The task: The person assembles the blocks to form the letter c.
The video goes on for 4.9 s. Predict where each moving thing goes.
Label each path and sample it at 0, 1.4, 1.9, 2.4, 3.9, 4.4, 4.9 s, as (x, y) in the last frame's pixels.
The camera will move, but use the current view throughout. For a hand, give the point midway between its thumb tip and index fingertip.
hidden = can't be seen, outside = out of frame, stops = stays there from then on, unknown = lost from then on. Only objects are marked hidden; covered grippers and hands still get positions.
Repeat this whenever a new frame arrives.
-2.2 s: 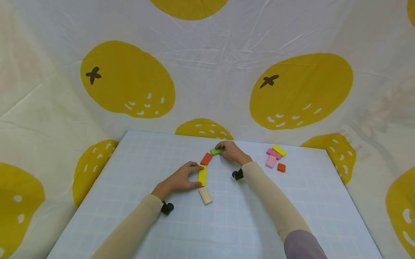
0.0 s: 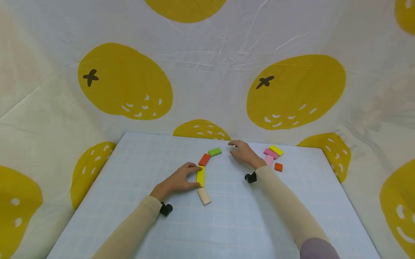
light pink block: (268, 161) (266, 160) (259, 161) (257, 162) (228, 197) (224, 204) (220, 206)
right hand: (229, 149) (264, 157) (258, 161) (257, 163) (226, 200) (221, 206) (218, 210)

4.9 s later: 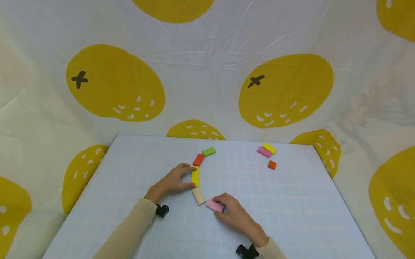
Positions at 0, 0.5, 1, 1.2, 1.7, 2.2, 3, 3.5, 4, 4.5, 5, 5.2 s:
right hand: (212, 209) (211, 211) (209, 211) (209, 211) (209, 211) (209, 211) (208, 210) (209, 210) (219, 195) (241, 176) (254, 163) (256, 159)

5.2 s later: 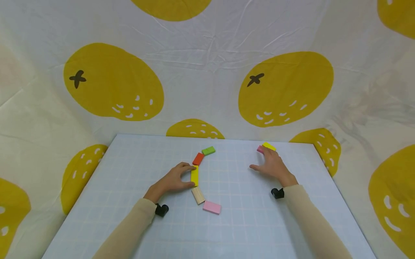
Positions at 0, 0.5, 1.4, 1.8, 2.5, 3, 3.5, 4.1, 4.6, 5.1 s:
dark pink block: (261, 150) (260, 152) (259, 154) (259, 153) (259, 153) (259, 153) (258, 152) (248, 151) (239, 149) (232, 145)
right hand: (256, 158) (257, 155) (258, 154) (258, 154) (259, 154) (258, 154) (257, 153) (246, 152) (236, 149) (229, 145)

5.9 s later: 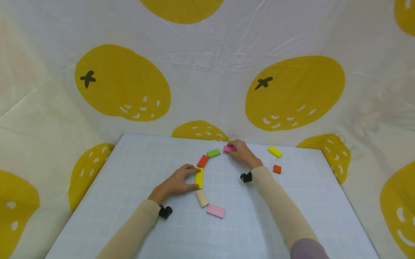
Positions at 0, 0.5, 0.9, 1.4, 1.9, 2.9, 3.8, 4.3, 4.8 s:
right hand: (226, 150) (223, 151) (223, 152) (224, 152) (231, 150) (272, 150) (276, 152) (273, 152) (271, 154)

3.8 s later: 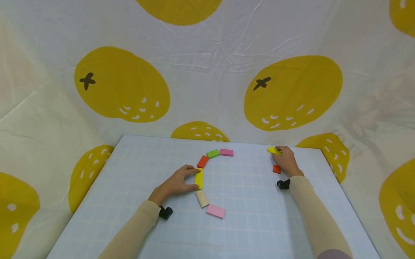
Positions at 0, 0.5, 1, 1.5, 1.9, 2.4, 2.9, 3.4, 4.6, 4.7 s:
yellow block: (274, 151) (272, 151) (271, 153) (268, 155) (264, 160) (258, 171) (249, 181) (243, 187) (238, 197) (238, 197)
right hand: (276, 152) (272, 152) (270, 153) (268, 155) (264, 159) (257, 171) (247, 182) (241, 189) (236, 200) (236, 201)

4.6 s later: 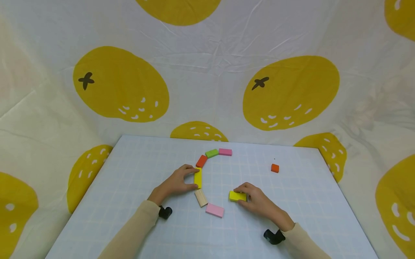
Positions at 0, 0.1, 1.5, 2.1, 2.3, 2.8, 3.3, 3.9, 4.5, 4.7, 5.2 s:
yellow block: (237, 196) (238, 196) (235, 210) (234, 212) stops
right hand: (235, 199) (235, 200) (231, 213) (230, 216) (230, 216) (230, 216) (229, 216) (229, 216) (231, 210) (233, 207) (243, 196)

